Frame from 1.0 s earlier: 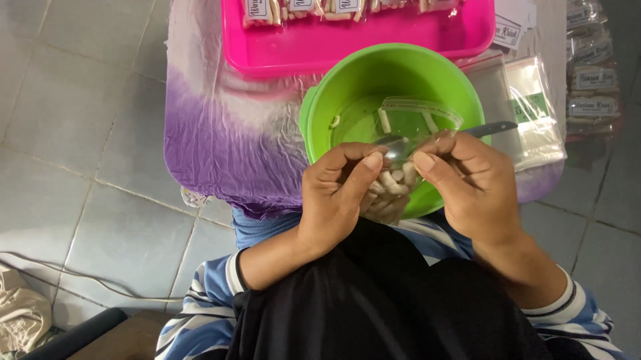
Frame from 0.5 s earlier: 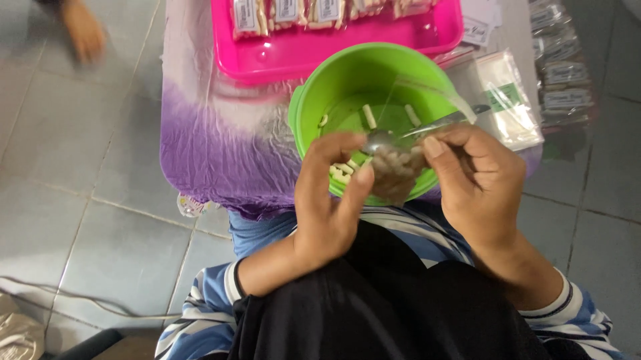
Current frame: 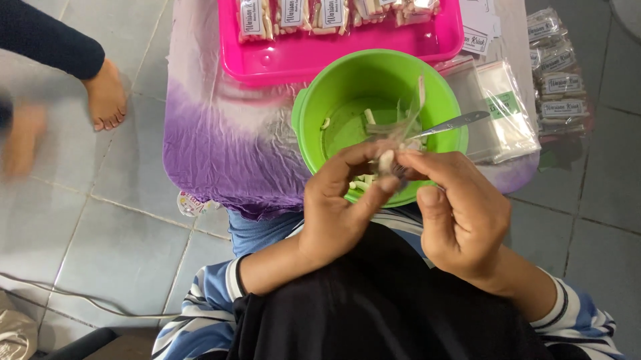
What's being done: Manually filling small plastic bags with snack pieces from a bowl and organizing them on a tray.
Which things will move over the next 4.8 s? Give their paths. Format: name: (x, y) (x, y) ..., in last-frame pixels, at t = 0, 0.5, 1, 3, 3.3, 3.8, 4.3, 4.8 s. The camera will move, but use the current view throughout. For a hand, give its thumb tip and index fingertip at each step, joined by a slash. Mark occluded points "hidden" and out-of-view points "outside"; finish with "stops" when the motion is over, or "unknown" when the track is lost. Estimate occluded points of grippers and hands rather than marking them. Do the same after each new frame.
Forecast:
clear labeled snack bag: (393, 158) (401, 199) (401, 193) (340, 162) (351, 166) (355, 155) (354, 147) (353, 140)
metal spoon: (429, 131) (429, 131) (429, 131) (492, 190) (475, 195) (478, 182) (506, 172) (486, 164)
left hand: (392, 186)/(381, 145) (387, 191)/(397, 170) (387, 203)/(395, 191) (336, 170)/(316, 152) (349, 172)/(325, 167) (348, 163)/(341, 161) (348, 155)/(337, 158) (351, 155)/(345, 154)
right hand: (417, 183)/(409, 155) (437, 168)/(449, 119) (458, 157)/(467, 145) (572, 261)/(577, 259) (542, 239)/(559, 252) (592, 229)/(575, 228) (632, 227)/(604, 224) (596, 200)/(582, 207)

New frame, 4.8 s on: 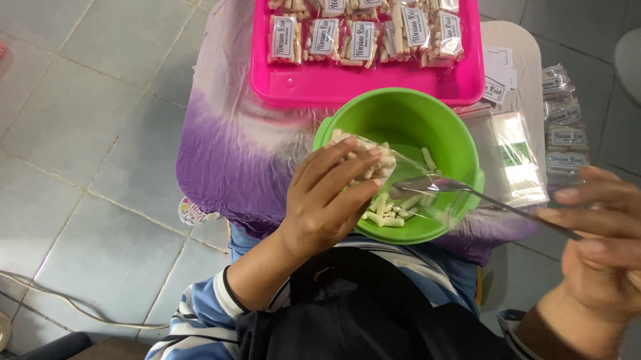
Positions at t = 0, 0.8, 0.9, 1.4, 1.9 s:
clear labeled snack bag: (381, 168) (361, 172) (363, 173) (363, 177) (378, 173)
metal spoon: (497, 204) (503, 176) (497, 174) (462, 176) (424, 183)
left hand: (376, 182)/(372, 180) (348, 175)/(353, 144) (350, 173)/(361, 148) (371, 195)/(366, 171) (388, 193)/(384, 165)
right hand: (601, 248)/(589, 254) (549, 193)/(557, 184) (539, 189)/(545, 180) (497, 183)/(500, 173) (439, 215)/(448, 198)

